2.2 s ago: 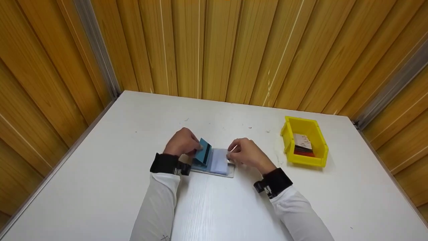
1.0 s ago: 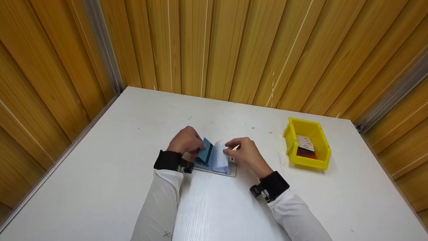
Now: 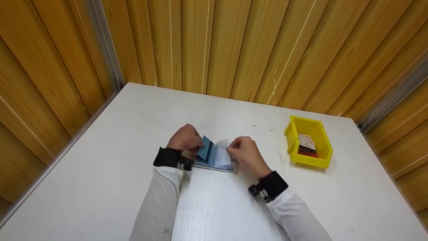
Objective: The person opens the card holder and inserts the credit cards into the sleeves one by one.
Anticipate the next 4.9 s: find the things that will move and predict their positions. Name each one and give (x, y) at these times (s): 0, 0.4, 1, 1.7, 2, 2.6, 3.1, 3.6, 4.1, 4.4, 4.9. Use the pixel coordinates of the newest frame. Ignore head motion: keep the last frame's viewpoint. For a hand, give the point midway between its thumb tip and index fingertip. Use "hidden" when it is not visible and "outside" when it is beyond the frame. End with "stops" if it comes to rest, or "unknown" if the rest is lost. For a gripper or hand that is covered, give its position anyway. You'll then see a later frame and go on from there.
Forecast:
blue credit card with black stripe: (205, 149) (206, 149) (207, 152) (210, 152) (210, 153) (214, 151) (218, 153) (222, 153) stops
beige card holder with clear sleeves: (215, 158) (216, 158) (215, 159) (218, 159) (219, 159) (223, 156) (226, 158) (230, 159) stops
left hand: (206, 149) (206, 149) (208, 152) (210, 153) (209, 155) (214, 153) (219, 153) (222, 154) (219, 152) stops
right hand: (233, 153) (231, 151) (233, 153) (237, 154) (238, 154) (241, 154) (243, 156) stops

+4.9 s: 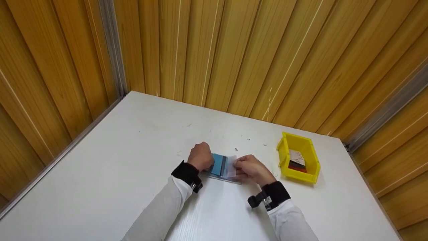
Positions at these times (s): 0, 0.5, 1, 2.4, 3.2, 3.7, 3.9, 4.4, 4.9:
blue credit card with black stripe: (218, 165) (219, 165) (225, 166) (228, 166) stops
left hand: (213, 163) (213, 159) (218, 163) (227, 165) (235, 169) (216, 152) (210, 153) stops
right hand: (237, 168) (237, 168) (236, 169) (235, 168) (237, 169) (244, 164) (247, 165) (245, 173) (250, 170)

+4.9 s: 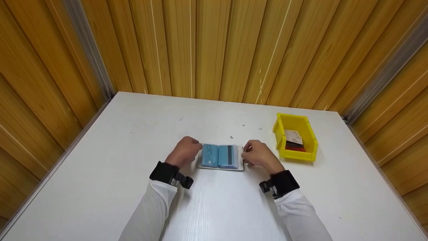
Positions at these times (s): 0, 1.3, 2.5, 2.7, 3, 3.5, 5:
beige card holder with clear sleeves: (220, 157) (220, 158) (229, 156) (230, 156) (230, 157) (230, 157) (230, 161)
left hand: (202, 147) (204, 152) (231, 149) (231, 153) stops
right hand: (247, 157) (244, 155) (240, 158) (240, 157) (242, 156) (245, 154) (234, 157)

